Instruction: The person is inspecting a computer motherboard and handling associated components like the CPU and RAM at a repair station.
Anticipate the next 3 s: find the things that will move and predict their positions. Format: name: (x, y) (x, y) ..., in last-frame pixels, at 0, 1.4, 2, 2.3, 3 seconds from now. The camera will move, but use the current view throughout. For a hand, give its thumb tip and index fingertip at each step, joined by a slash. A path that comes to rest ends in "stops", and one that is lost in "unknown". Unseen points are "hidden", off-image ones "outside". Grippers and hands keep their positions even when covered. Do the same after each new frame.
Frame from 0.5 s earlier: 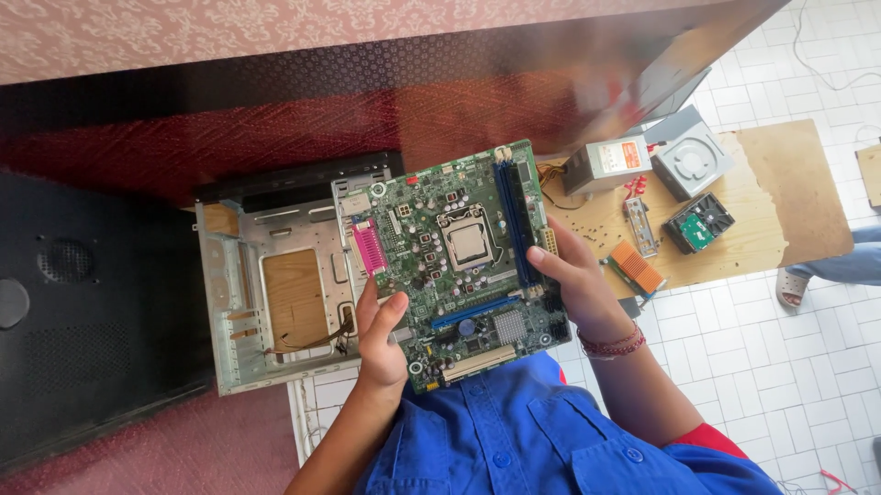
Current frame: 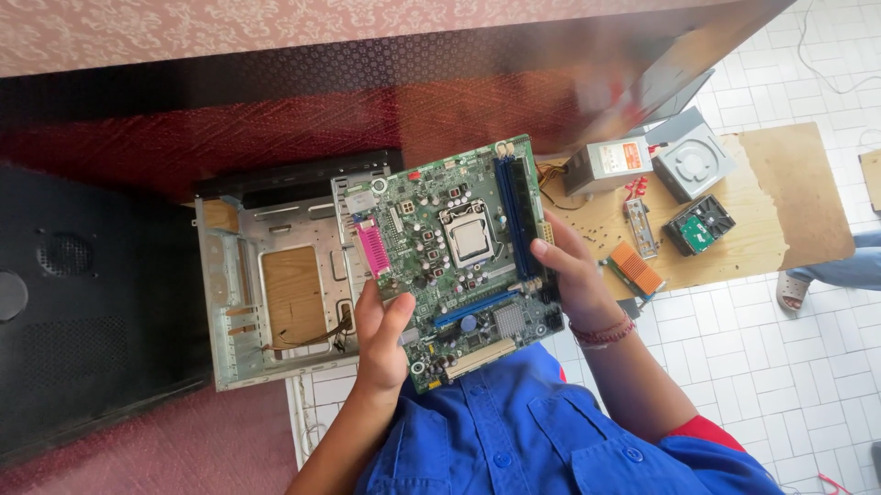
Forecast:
green motherboard with RAM: (461, 261) (477, 240) (472, 313) (474, 320) (449, 316)
left hand: (409, 294)/(391, 249) (309, 287)/(269, 252) (476, 367)/(483, 280) (475, 365)/(474, 306) (443, 364)/(428, 311)
right hand: (517, 240)/(511, 201) (536, 284)/(544, 248) (504, 348)/(489, 296) (500, 354)/(486, 307) (501, 351)/(503, 293)

